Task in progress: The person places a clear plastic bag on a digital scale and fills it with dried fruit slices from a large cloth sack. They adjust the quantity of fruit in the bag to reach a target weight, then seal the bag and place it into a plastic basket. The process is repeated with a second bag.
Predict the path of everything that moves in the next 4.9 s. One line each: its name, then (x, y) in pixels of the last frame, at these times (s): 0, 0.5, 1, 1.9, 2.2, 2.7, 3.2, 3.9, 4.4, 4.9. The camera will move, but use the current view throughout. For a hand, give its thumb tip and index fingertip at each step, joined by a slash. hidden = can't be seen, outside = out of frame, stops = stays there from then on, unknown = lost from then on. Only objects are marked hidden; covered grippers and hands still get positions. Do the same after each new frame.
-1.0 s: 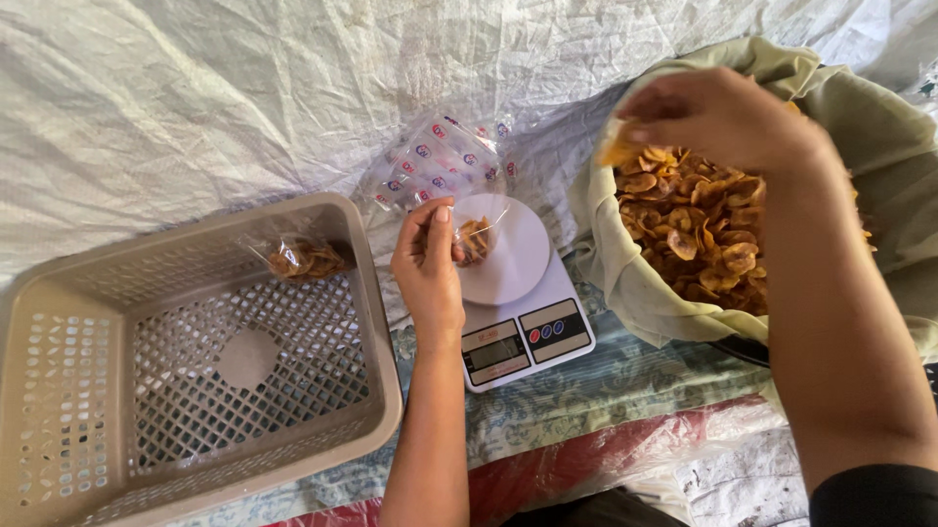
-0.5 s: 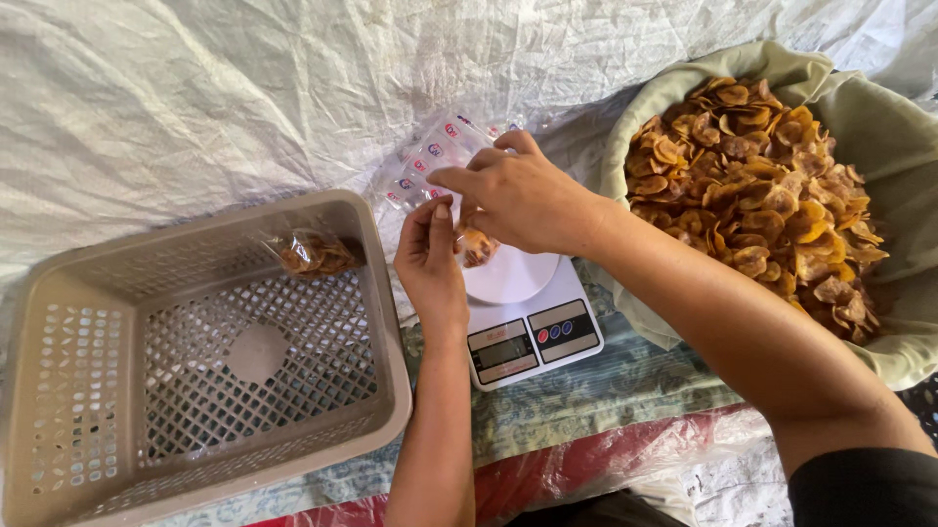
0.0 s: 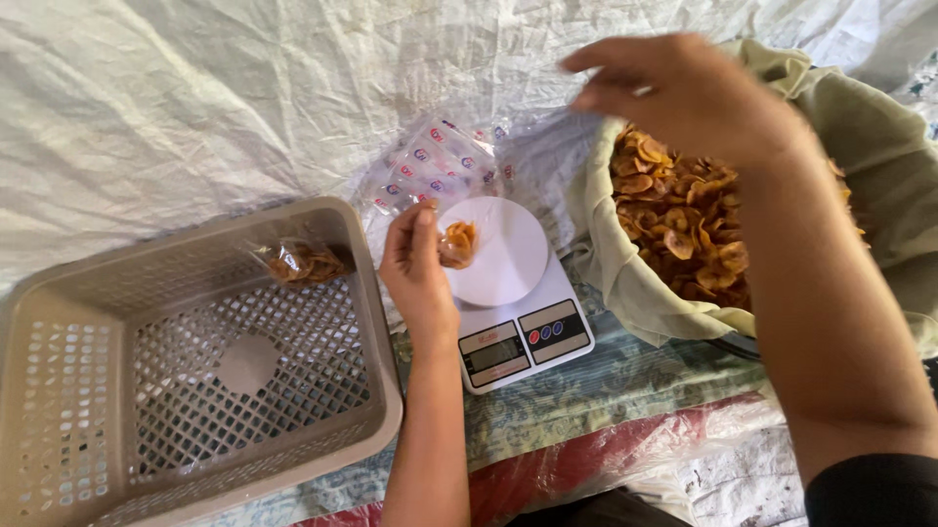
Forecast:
clear plastic bag of fruit slices: (459, 239) (467, 240) (467, 240) (477, 244) (468, 245) (467, 180) (451, 196) (481, 203) (483, 214) (483, 204)
pinch of dried fruit slices: hidden hidden (701, 101) (478, 230) hidden hidden hidden hidden hidden hidden
left hand: (425, 219)/(432, 209) (422, 217)/(431, 209) (425, 217)/(434, 209) (449, 217)/(458, 207) (434, 215)/(443, 206) (406, 230)/(397, 186) (451, 228)/(425, 181) (455, 229)/(442, 188) (473, 225)/(446, 185) (464, 222)/(449, 200)
right hand: (588, 101)/(570, 66) (713, 146)/(727, 130) (707, 112)/(704, 95) (485, 216)/(485, 206) (478, 249)/(469, 226) (497, 160)/(490, 153) (502, 177)/(495, 129) (497, 168)/(489, 167) (500, 179)/(488, 177) (492, 161)/(477, 161)

